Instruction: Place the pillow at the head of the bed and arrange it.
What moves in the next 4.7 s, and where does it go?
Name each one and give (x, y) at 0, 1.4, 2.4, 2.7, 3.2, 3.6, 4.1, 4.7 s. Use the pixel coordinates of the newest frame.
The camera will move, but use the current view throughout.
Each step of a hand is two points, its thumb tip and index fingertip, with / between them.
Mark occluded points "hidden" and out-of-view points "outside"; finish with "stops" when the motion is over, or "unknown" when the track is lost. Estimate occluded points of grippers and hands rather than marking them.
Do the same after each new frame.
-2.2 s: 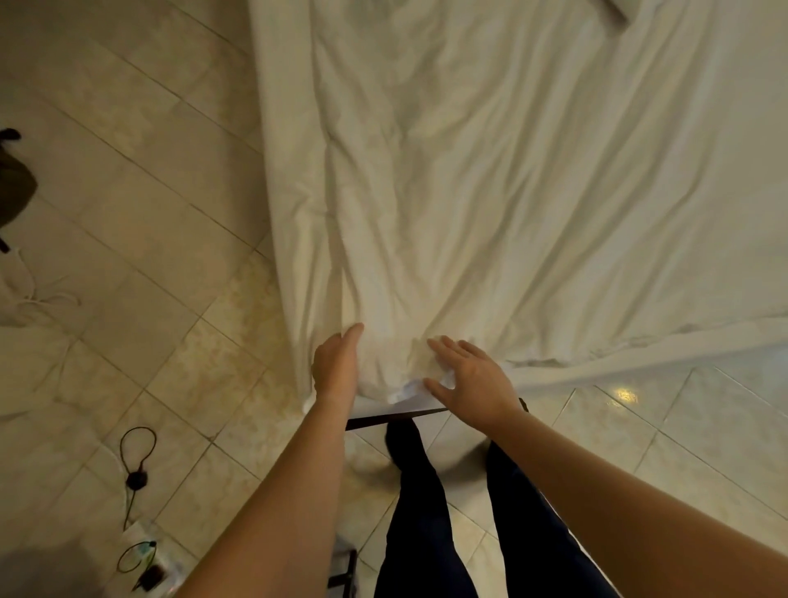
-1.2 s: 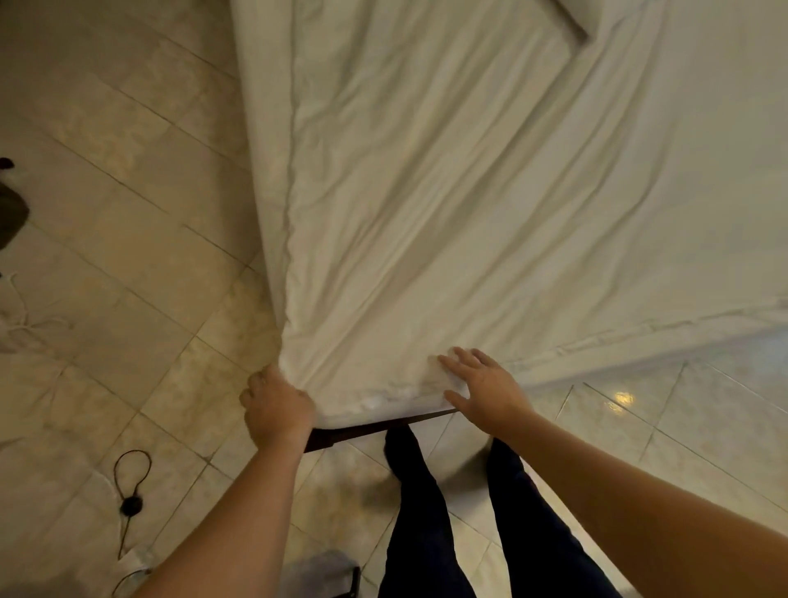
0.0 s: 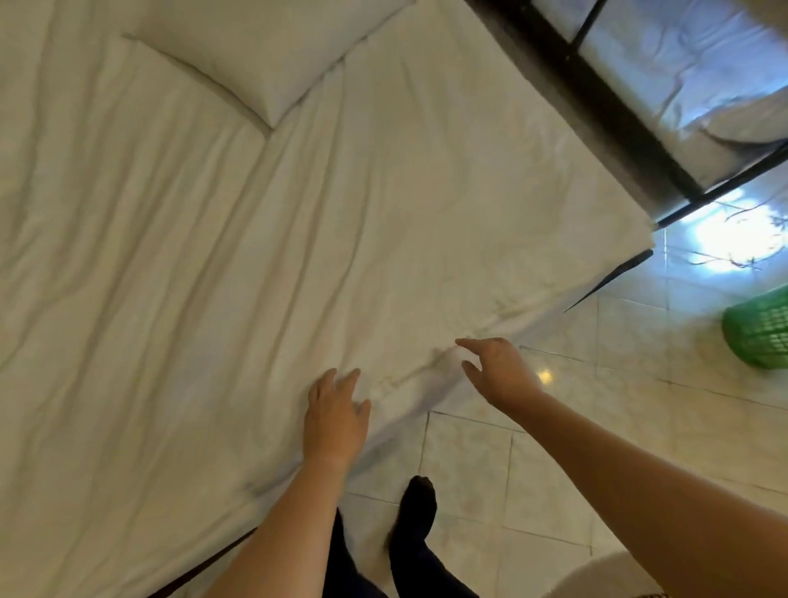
white top sheet: (295, 234) (390, 203) (296, 189) stops
left hand: (364, 397)/(354, 366) (485, 348)/(483, 329) (393, 471)/(338, 442) outside outside outside outside outside
right hand: (466, 362)/(457, 340) (595, 276)/(594, 281) (572, 324)/(550, 278) (460, 394)/(446, 333) (309, 442)/(309, 376) (106, 462)/(133, 386) outside outside

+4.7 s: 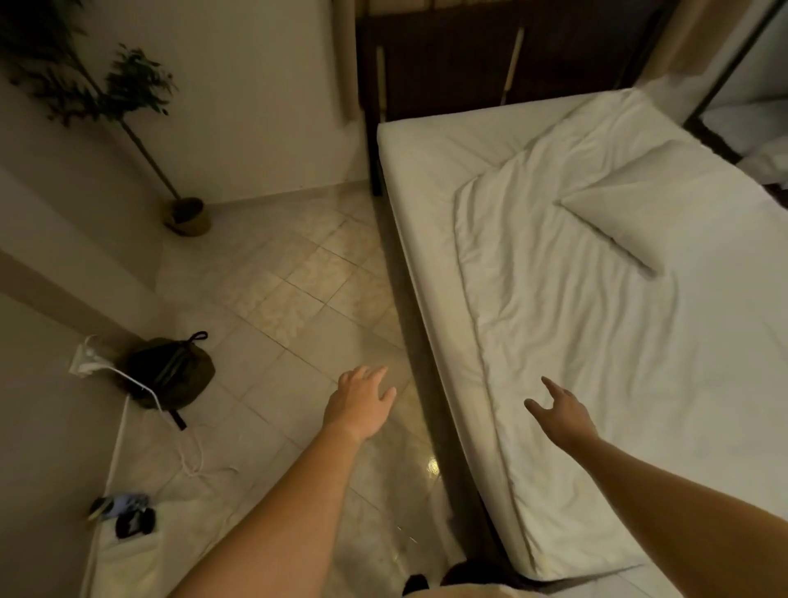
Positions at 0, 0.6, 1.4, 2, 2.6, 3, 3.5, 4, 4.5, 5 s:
white top sheet: (640, 314) (640, 314) (640, 314) (640, 314) (640, 314) (640, 314) (559, 309) (557, 315) (560, 315) (572, 292)
left hand: (392, 385)/(383, 364) (362, 266)/(358, 253) (379, 137)/(384, 136) (423, 97)/(428, 98) (470, 114)/(477, 117) (492, 142)/(503, 137) (525, 147)/(536, 144) (532, 184)/(550, 178) (522, 189)/(546, 171) (531, 145)/(538, 148)
right hand: (526, 402)/(545, 382) (475, 296)/(498, 286) (453, 187)/(477, 191) (468, 145)/(488, 152) (472, 141)/(492, 146) (474, 159)/(498, 160) (532, 178)/(538, 181) (519, 188)/(542, 187) (548, 183)/(543, 185) (541, 149)/(537, 154)

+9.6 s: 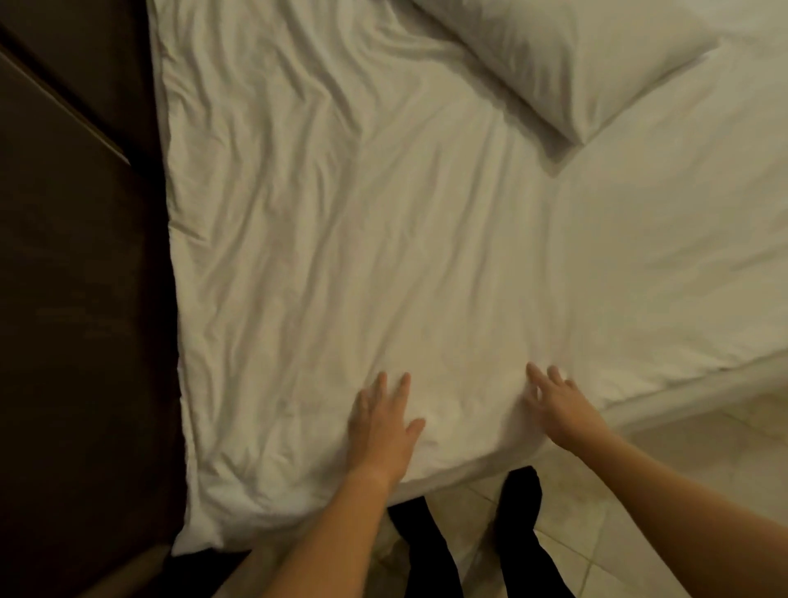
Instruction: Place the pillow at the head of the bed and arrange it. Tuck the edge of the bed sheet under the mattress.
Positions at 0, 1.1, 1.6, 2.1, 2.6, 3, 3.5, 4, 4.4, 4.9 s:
white pillow: (573, 43) (573, 43) (573, 43) (573, 43) (573, 43) (573, 43) (580, 1) outside outside (562, 50)
left hand: (420, 420)/(403, 374) (475, 412)/(468, 368) (485, 408)/(470, 375) (488, 318)/(467, 299) (559, 187)/(527, 165) (614, 84)/(563, 66) (588, 110)/(548, 91) (572, 78)/(560, 89) (546, 73)/(529, 74) (529, 93)/(485, 73)
right hand: (526, 396)/(531, 362) (590, 386)/(578, 347) (627, 355)/(614, 340) (620, 306)/(612, 289) (658, 182)/(660, 160) (689, 82)/(702, 56) (668, 36)/(697, 7) outside outside/(735, 7) (629, 67)/(642, 39)

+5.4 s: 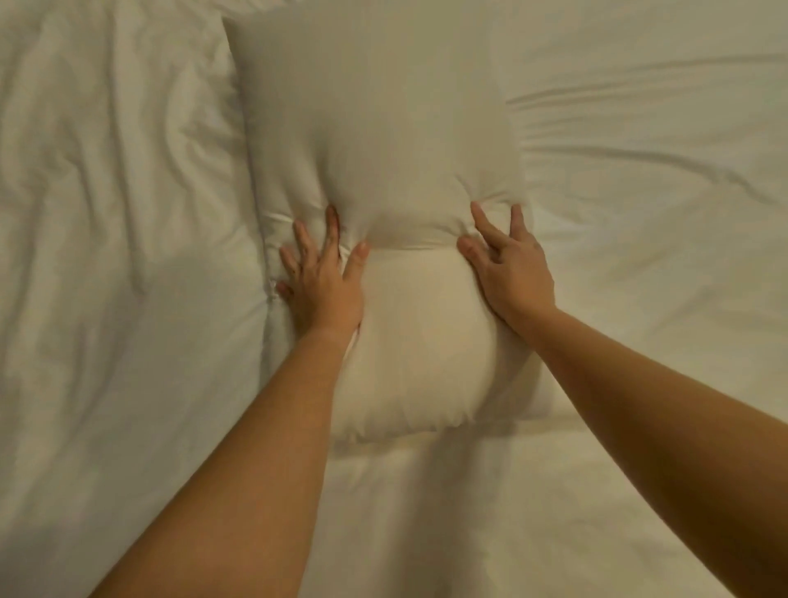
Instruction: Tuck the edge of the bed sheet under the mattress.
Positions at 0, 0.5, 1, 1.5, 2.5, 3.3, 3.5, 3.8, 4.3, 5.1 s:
white pillow: (400, 222) (400, 229) (33, 397) outside outside outside outside outside hidden hidden
left hand: (363, 244)/(333, 212) (308, 195)/(313, 191) outside outside outside outside unknown
right hand: (463, 237)/(476, 204) (502, 187)/(490, 170) (151, 318)/(174, 277) outside outside outside unknown

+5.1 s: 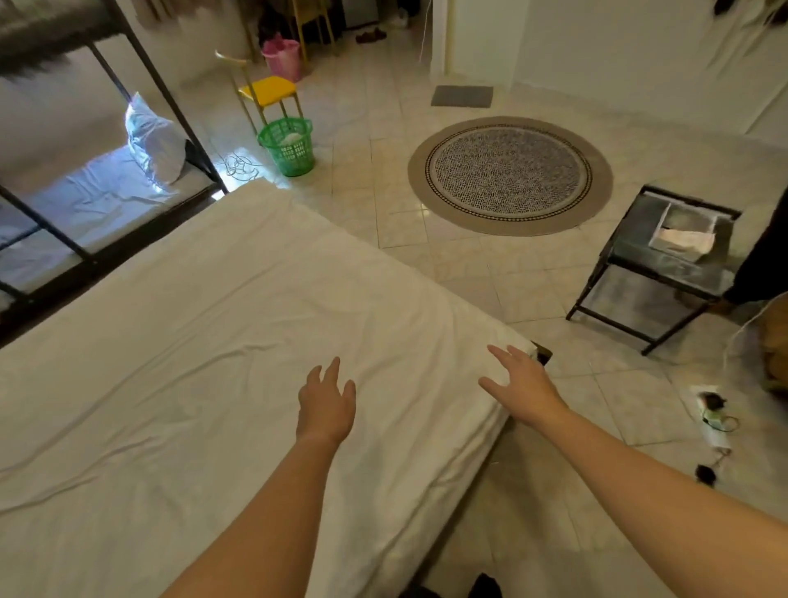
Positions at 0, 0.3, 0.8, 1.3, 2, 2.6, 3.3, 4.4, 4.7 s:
white top sheet: (209, 419) (209, 419) (209, 419) (209, 419) (352, 258) (355, 262) (337, 318) outside outside
left hand: (348, 379)/(334, 358) (373, 330)/(361, 316) (385, 269)/(374, 262) (392, 253)/(374, 245) (388, 253)/(372, 243) (377, 268)/(370, 253) (326, 277)/(315, 259) outside outside
right hand: (479, 378)/(490, 347) (488, 339)/(496, 315) (486, 307)/(493, 289) (470, 311)/(476, 287) (470, 323)/(471, 300) (475, 327)/(473, 308) (451, 350)/(444, 331) outside outside

